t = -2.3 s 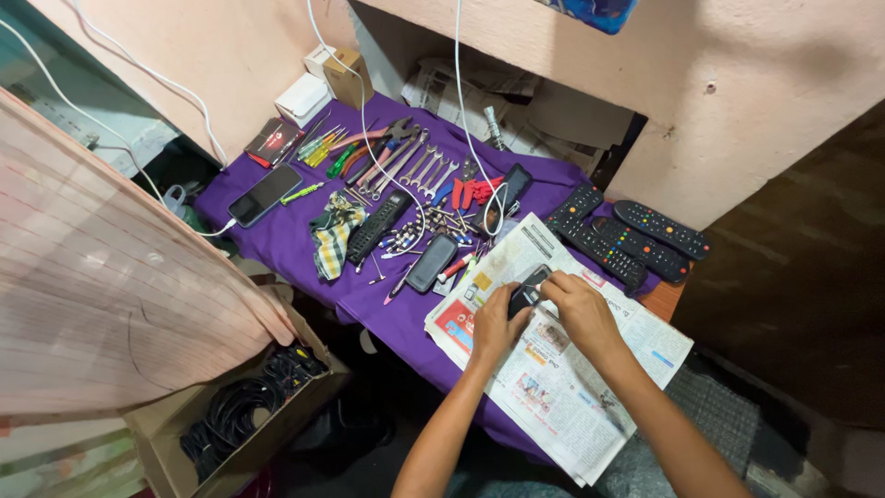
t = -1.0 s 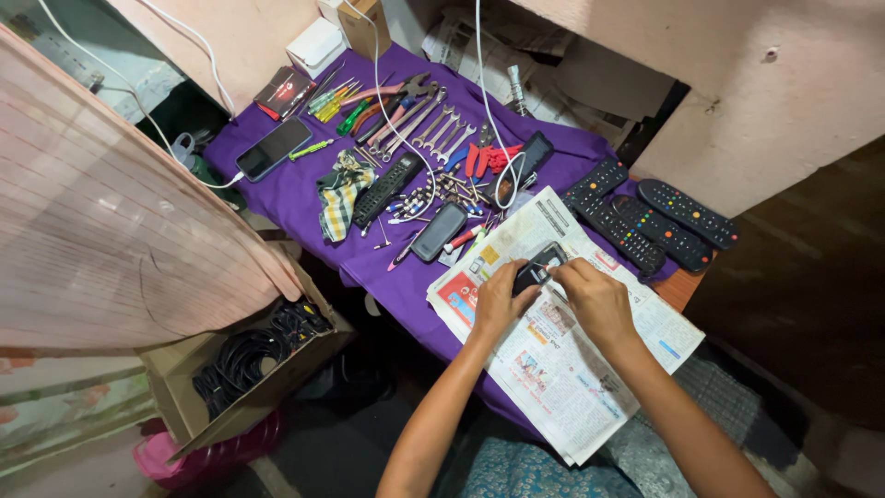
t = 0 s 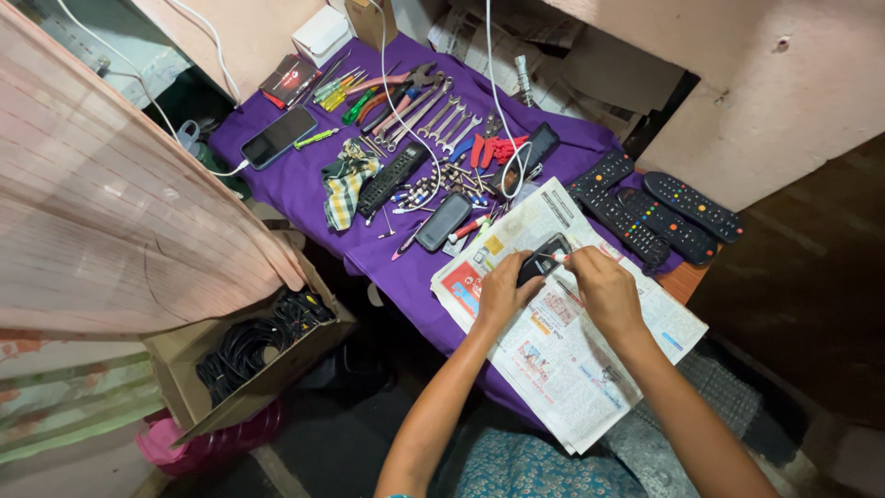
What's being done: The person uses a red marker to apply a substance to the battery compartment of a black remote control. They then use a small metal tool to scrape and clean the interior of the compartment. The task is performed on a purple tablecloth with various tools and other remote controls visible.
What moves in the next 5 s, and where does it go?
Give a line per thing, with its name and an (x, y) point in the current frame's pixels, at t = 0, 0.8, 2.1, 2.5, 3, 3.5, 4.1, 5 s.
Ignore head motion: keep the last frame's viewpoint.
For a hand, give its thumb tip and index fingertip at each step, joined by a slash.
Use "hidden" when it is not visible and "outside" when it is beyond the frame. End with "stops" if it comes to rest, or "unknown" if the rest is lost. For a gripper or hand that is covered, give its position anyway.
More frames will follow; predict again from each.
black keypad phone with open back: (543, 259) (544, 259) (545, 264) (559, 274) (546, 270) (557, 247) (632, 243) (658, 225)
red and white screwdriver: (561, 257) (561, 260) (614, 291) (647, 302) (654, 301) (697, 267) (694, 262) (735, 283)
left hand: (544, 279)/(531, 255) (543, 279)/(532, 256) (547, 281)/(530, 257) (545, 295)/(552, 295) (536, 282)/(530, 265) (530, 245)/(532, 237) (594, 237)/(604, 219) (600, 230)/(644, 161)
right hand: (572, 267)/(571, 264) (566, 268)/(563, 261) (605, 293)/(612, 280) (630, 297)/(641, 284) (639, 298)/(658, 286) (690, 265)/(703, 265) (674, 269)/(693, 228) (700, 267)/(732, 256)

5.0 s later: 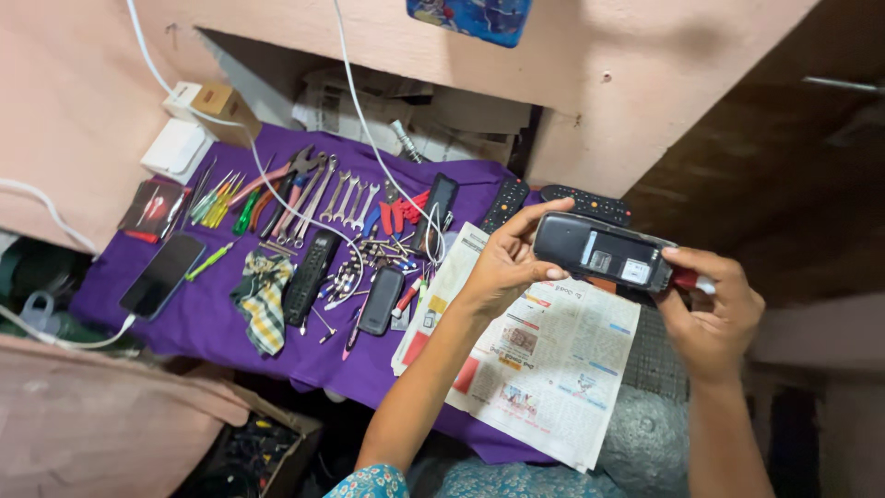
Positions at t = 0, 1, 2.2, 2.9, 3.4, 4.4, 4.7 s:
black keypad phone with open back: (604, 253) (609, 260) (604, 256) (600, 256) (553, 248) (556, 269) (540, 263)
red and white screwdriver: (686, 279) hidden (669, 302) (664, 302) (704, 286) (602, 264) (611, 261)
left hand: (562, 278)/(568, 202) (558, 270)/(581, 196) (559, 270)/(584, 197) (558, 263)/(580, 195) (539, 220)/(568, 197) (548, 247)/(578, 223) (546, 239)/(573, 218)
right hand: (651, 274)/(674, 259) (663, 289)/(681, 294) (643, 282)/(668, 285) (640, 285)/(663, 285) (698, 277)/(743, 284) (583, 260)/(624, 257) (598, 254)/(629, 258)

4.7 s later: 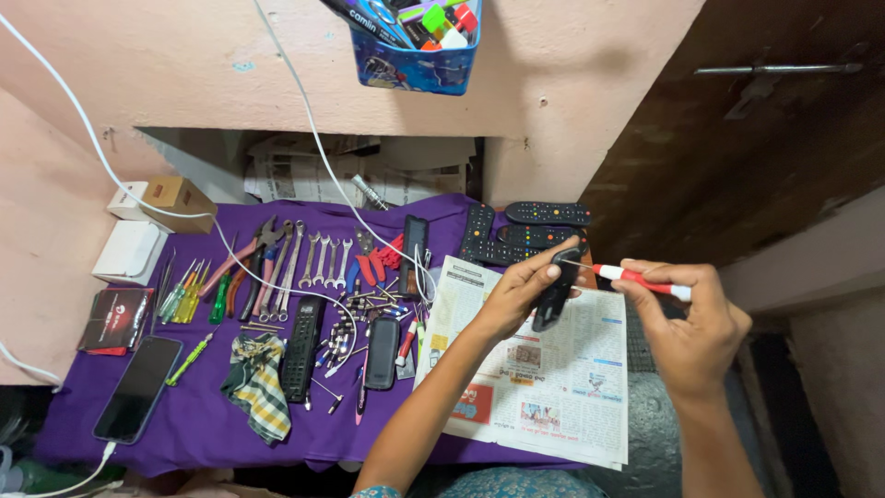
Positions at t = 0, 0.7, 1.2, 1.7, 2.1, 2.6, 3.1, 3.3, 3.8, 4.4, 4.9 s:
black keypad phone with open back: (556, 290) (537, 280) (536, 284) (536, 284) (530, 280) (536, 279) (534, 271) (534, 271) (535, 268) (537, 268) (527, 238)
red and white screwdriver: (636, 279) (608, 272) (601, 267) (624, 256) (615, 244) (624, 234) (618, 228) (616, 231) (617, 232) (626, 232) (613, 232)
left hand: (557, 267)/(575, 240) (537, 245)/(560, 228) (534, 242)/(558, 230) (538, 239)/(565, 231) (530, 231)/(557, 225) (539, 226)/(568, 226) (532, 221)/(558, 217) (531, 221)/(558, 220) (531, 220)/(555, 215) (536, 219)/(560, 214) (546, 230)/(536, 196)
right hand: (621, 274)/(653, 273) (597, 273)/(626, 278) (589, 270)/(618, 265) (606, 249)/(673, 262) (611, 240)/(660, 249) (621, 232)/(673, 228) (609, 226)/(668, 238) (606, 230)/(660, 239) (598, 235)/(662, 240) (610, 229)/(670, 231) (607, 239)/(616, 225)

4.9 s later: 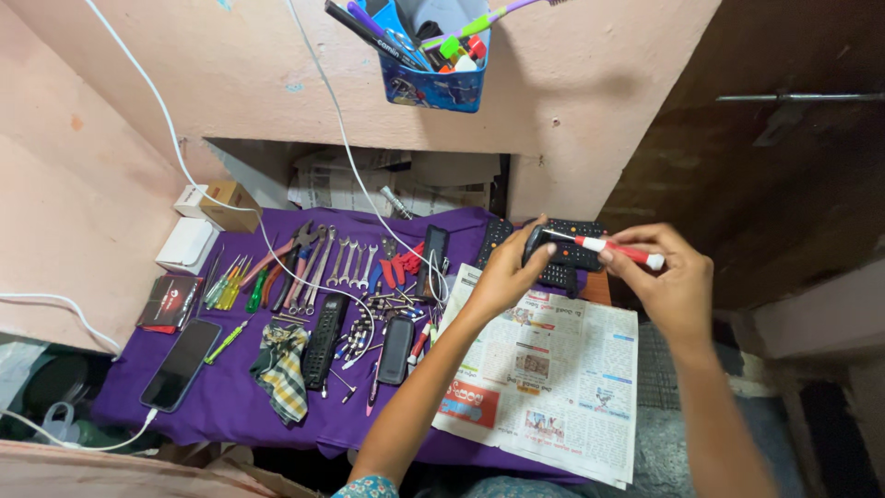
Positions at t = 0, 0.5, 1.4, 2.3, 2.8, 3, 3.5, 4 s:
red and white screwdriver: (615, 249) (591, 251) (572, 248) (583, 249) (577, 243) (581, 246) (585, 252) (570, 234)
left hand: (551, 245)/(544, 213) (545, 258)/(542, 216) (536, 255)/(537, 218) (539, 253)/(541, 208) (542, 254)/(547, 220) (539, 244)/(543, 203) (535, 246)/(536, 204) (542, 245)/(545, 208)
right hand: (609, 255)/(619, 242) (605, 252)/(591, 255) (593, 264)/(579, 240) (588, 252)/(571, 259) (599, 256)/(577, 228) (582, 256)/(574, 228) (580, 257)/(569, 232) (582, 273)/(569, 233)

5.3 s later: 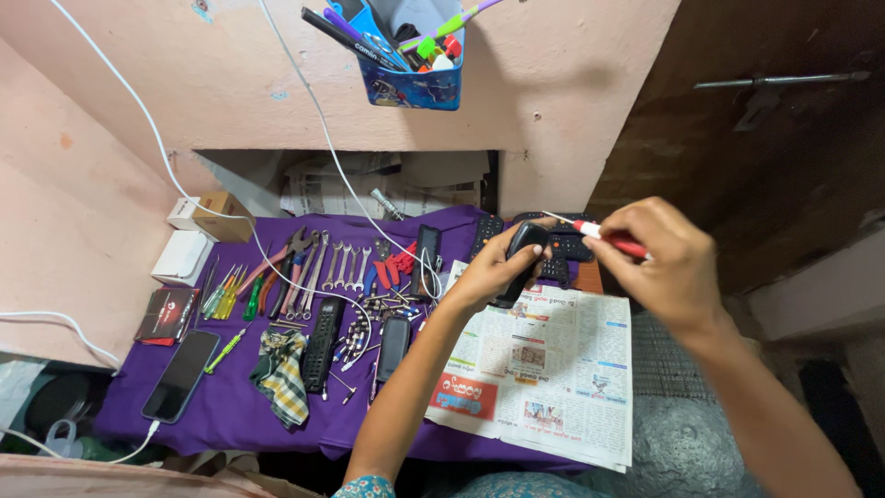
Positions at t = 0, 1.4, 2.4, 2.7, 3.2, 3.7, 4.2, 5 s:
black keypad phone with open back: (520, 266) (542, 289) (543, 289) (547, 288) (554, 278) stops
red and white screwdriver: (606, 237) (592, 254) (594, 258) (585, 250) (599, 232) (599, 227) stops
left hand: (540, 248)/(555, 224) (564, 277)/(574, 276) (567, 273)/(576, 276) (575, 269)/(581, 274) (572, 256)/(584, 255) (575, 257)/(589, 254) (571, 252)/(586, 251) (570, 256)/(590, 239)
right hand: (591, 239)/(609, 231) (576, 263)/(612, 246) (575, 263)/(585, 258) (577, 255)/(603, 247) (592, 244)/(628, 227) (598, 233)/(622, 225) (596, 233)/(638, 223) (600, 229)/(629, 220)

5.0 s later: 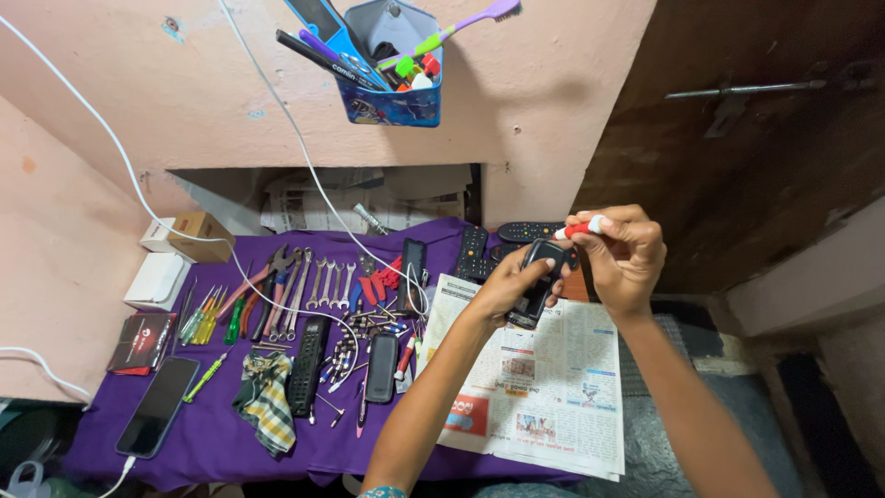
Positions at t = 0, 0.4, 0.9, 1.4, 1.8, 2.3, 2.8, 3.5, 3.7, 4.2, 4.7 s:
red and white screwdriver: (578, 228) (587, 230) (590, 230) (591, 236) (598, 237) (598, 244) (593, 246) (580, 253) (588, 249) stops
right hand: (580, 235)/(608, 226) (574, 242)/(625, 226) (590, 234)/(626, 223) (588, 243)/(630, 231) (593, 243)/(637, 234) (586, 249)/(639, 240) (584, 249)/(627, 241) (569, 260)/(597, 251) (565, 256)/(618, 247) (568, 254)/(600, 244) (572, 253)/(613, 253)

